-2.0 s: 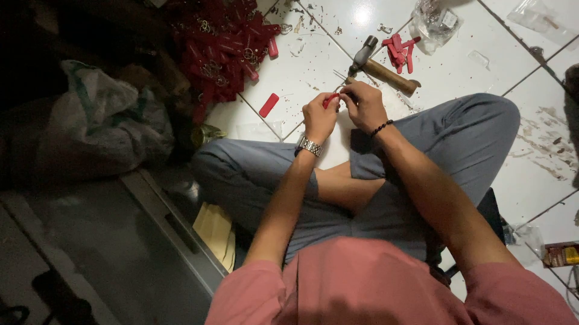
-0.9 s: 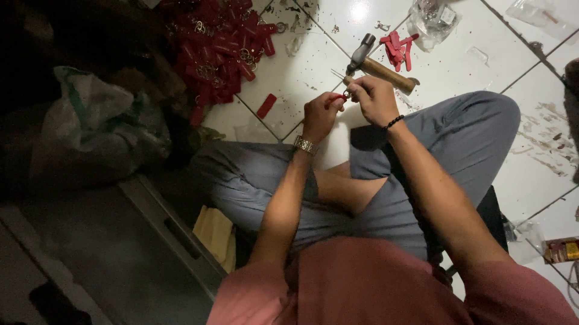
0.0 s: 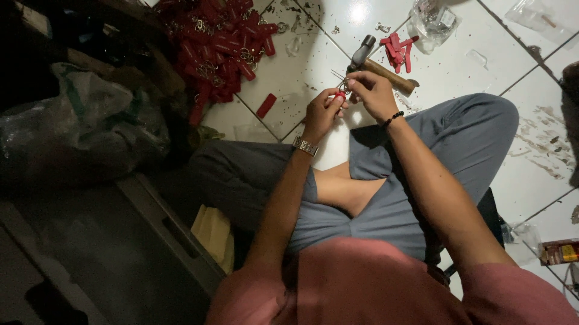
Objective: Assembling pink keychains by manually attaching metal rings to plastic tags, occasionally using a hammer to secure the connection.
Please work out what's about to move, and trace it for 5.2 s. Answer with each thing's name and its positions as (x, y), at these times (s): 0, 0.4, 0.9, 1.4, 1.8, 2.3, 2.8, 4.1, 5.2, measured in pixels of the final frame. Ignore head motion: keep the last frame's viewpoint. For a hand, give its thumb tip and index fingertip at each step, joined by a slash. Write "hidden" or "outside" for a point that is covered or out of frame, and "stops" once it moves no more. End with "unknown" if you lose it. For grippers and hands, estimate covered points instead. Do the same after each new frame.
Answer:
pink keychain with metal ring and clasp: (340, 95) (345, 102) (331, 88) (333, 92) outside outside hidden hidden hidden
flat pink keychain tag: (266, 106) (266, 106) (266, 106) (266, 106) (266, 106) (266, 106) (266, 106) (338, 88) (328, 85)
small wooden-handled awl: (342, 77) (342, 77) (342, 77) (342, 77) (342, 77) (342, 77) (342, 77) hidden (343, 94)
left hand: (340, 96)/(342, 91) (343, 97)/(346, 97) (331, 90)/(330, 83) (327, 78)/(331, 80) (333, 81)/(342, 85) (335, 76)/(341, 77) (324, 90)/(327, 86) (337, 95)/(330, 85) (323, 90)/(328, 80)
right hand: (349, 81)/(349, 77) (349, 83)/(349, 82) (335, 101)/(338, 90) (340, 102)/(336, 100) (411, 10)/(401, 7) outside (408, 55)/(405, 48) (348, 81)/(348, 86) (340, 97)/(338, 88)

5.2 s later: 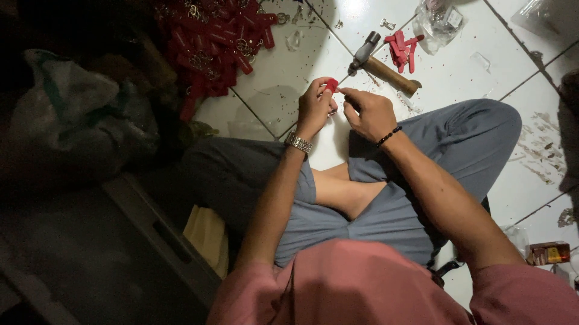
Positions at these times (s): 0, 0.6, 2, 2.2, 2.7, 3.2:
flat pink keychain tag: (330, 86) (345, 98) (325, 83) (327, 84) (342, 94) (296, 80)
left hand: (327, 91)/(332, 81) (338, 102)/(350, 96) (322, 86)/(328, 80) (324, 86)/(331, 79) (336, 93)/(346, 88) (295, 82)/(298, 76)

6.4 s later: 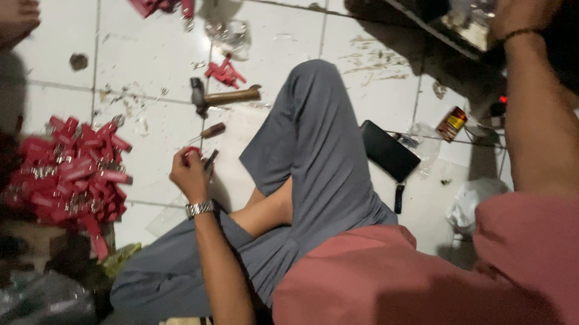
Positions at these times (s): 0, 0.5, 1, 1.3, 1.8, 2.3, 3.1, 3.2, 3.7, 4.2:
flat pink keychain tag: (192, 153) (190, 149) (188, 150) (181, 150) (180, 147) (187, 146) (184, 155) (182, 153) (177, 155) (172, 169)
metal swivel clasp: (198, 64) (198, 64) (198, 64) (198, 64) (198, 71) (191, 101) (191, 138) (195, 135) (189, 141) (182, 146)
left hand: (192, 153)/(190, 149) (189, 149)/(188, 144) (188, 151)/(192, 145) (181, 149)/(184, 144) (178, 147)/(182, 141) (182, 147)/(185, 142) (181, 156)/(183, 152) (180, 155)/(182, 150) (172, 158)/(177, 153) (170, 176)/(175, 165)

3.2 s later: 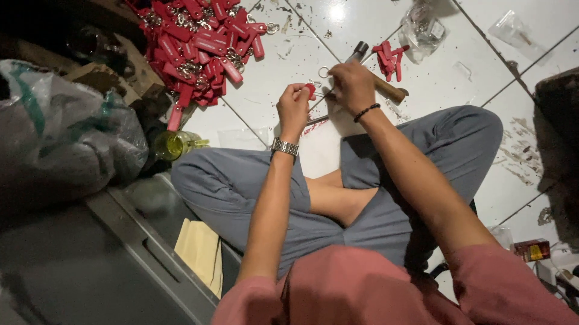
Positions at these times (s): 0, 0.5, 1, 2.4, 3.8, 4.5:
flat pink keychain tag: (308, 90) (306, 90) (290, 97) (311, 117) (309, 116) (313, 121)
metal swivel clasp: (327, 84) (319, 84) (310, 83) stops
left hand: (307, 91)/(309, 88) (303, 89)/(306, 88) (284, 101)/(293, 95) (325, 112)/(327, 121) (320, 111)/(321, 112) (329, 114)/(329, 116)
right hand: (337, 80)/(330, 74) (390, 49)/(392, 52) (389, 50)/(394, 57) (331, 116)/(330, 113) (340, 109)/(339, 110) (337, 116)/(333, 121)

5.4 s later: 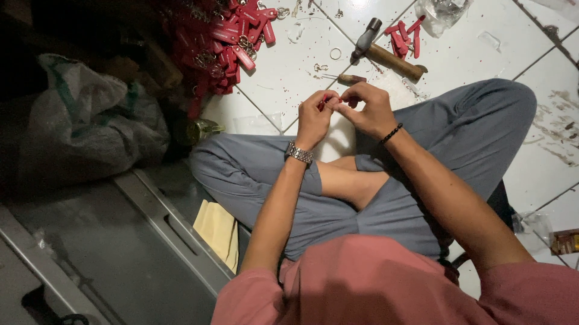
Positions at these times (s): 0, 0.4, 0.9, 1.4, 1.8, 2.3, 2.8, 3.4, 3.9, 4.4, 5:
flat pink keychain tag: (323, 105) (325, 102) (326, 105) (324, 103) (327, 96) (330, 96) (335, 96) (335, 96) (319, 92) (315, 90) (315, 84)
narrow pink connector strap: (345, 101) (340, 96) (348, 87) (342, 92) (346, 89) (342, 91) (344, 90) (343, 90) (333, 82) (327, 77) (325, 73)
left hand: (336, 97)/(339, 98) (339, 96)/(340, 96) (320, 92)/(338, 97) (319, 94)/(326, 97) (330, 100)/(329, 87) (326, 95)/(333, 91) (331, 96)/(338, 90) (332, 95)/(339, 89) (323, 89)/(327, 82) (315, 84)/(321, 81) (314, 81)/(320, 77)
right hand: (335, 104)/(343, 98) (341, 95)/(344, 93) (358, 80)/(358, 77) (350, 89)/(350, 82) (354, 84)/(355, 78) (351, 85)/(352, 79) (349, 86)/(349, 79) (348, 87)/(348, 80) (352, 82)/(351, 77) (325, 22)/(326, 23) (314, 3)/(310, 1)

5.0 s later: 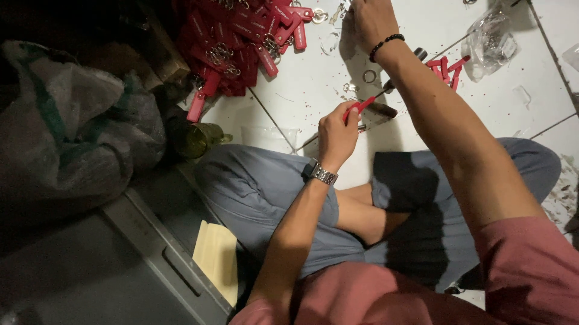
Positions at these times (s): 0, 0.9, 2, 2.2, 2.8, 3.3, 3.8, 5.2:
flat pink keychain tag: (352, 112) (362, 118) (372, 124) stops
narrow pink connector strap: (367, 102) (381, 107) (377, 119) (374, 120) (378, 119) (378, 120) hidden (378, 120)
left hand: (354, 109)/(359, 105) (367, 116)/(372, 109) (367, 123)/(374, 120) (364, 122)/(373, 119) (366, 122)/(373, 112) (370, 125)/(376, 120) (369, 127)/(375, 127) (375, 127)/(378, 121)
right hand: (358, 10)/(356, 8) (381, 119)/(382, 113) (371, 121)/(382, 116) (373, 123)/(377, 121) (381, 122)/(381, 121) (378, 120)/(381, 120) (375, 125)/(377, 118) (384, 117)/(383, 113)

